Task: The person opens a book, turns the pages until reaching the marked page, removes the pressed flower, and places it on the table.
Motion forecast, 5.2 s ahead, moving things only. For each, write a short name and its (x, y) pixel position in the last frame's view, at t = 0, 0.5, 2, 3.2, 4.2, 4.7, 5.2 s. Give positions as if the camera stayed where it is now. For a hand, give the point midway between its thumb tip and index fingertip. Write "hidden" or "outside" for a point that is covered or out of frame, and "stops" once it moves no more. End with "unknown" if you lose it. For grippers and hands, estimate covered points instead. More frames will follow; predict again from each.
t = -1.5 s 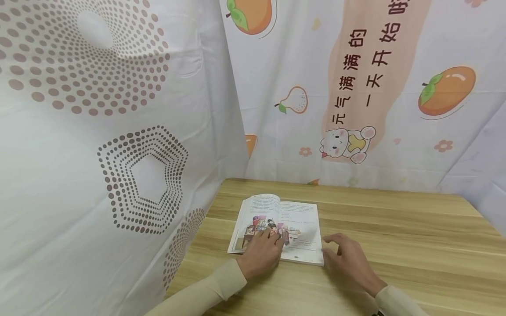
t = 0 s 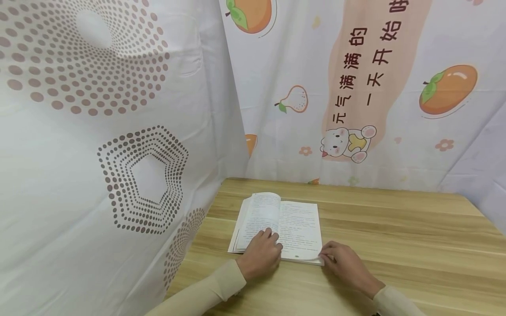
left hand: (276, 254) (279, 258) (280, 256) (286, 235) (281, 256) (280, 256) (280, 239)
right hand: (320, 262) (322, 261) (320, 257) (318, 260) (320, 258) (320, 255) (322, 248)

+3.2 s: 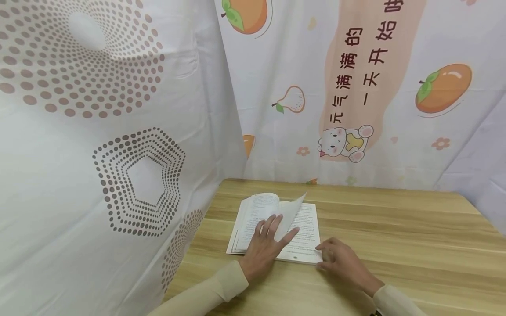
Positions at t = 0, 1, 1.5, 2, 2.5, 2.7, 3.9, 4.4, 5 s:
left hand: (284, 236) (279, 257) (279, 256) (278, 240) (277, 247) (274, 250) (279, 257) (278, 252) (280, 233)
right hand: (317, 260) (319, 258) (318, 255) (321, 248) (317, 264) (318, 262) (319, 255) (319, 248) (316, 257)

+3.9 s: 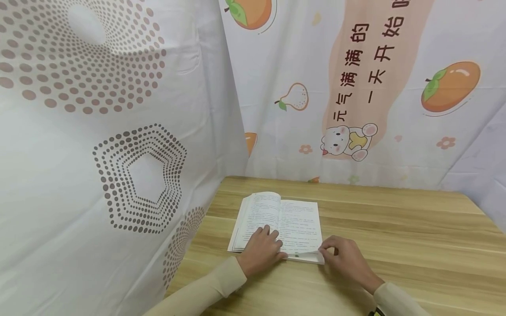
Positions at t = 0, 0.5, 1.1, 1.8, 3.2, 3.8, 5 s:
left hand: (280, 256) (279, 251) (281, 232) (274, 245) stops
right hand: (321, 255) (320, 248) (318, 257) (318, 252) (305, 238) stops

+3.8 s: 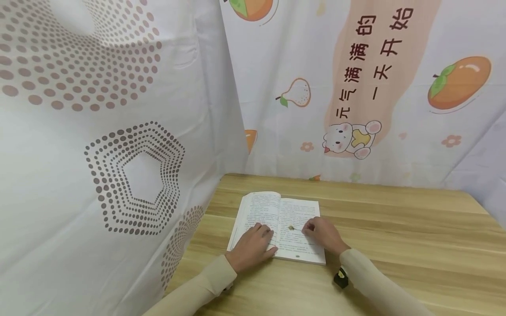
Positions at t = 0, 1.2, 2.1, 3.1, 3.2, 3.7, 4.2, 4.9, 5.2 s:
small pressed flower with stem: (294, 228) (296, 225) (301, 226) (312, 226) (316, 226) (329, 226) (339, 227) (354, 232) (356, 234)
right hand: (304, 234) (306, 234) (312, 234) (325, 233) (328, 233) (340, 232) (351, 233) (366, 241) (370, 246)

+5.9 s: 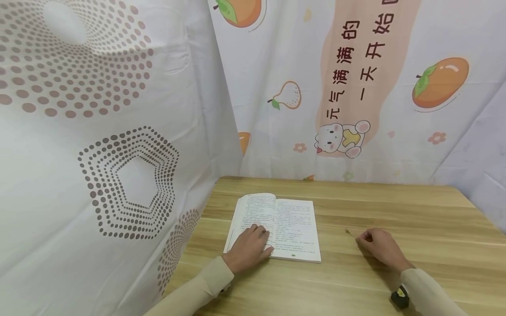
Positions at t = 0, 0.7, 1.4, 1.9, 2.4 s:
illustrated paperback book: (274, 227) (275, 228) (275, 227) (292, 226) (294, 228)
left hand: (269, 243) (263, 246) (256, 233) (280, 226) (301, 254)
right hand: (361, 243) (323, 259) (317, 254) stops

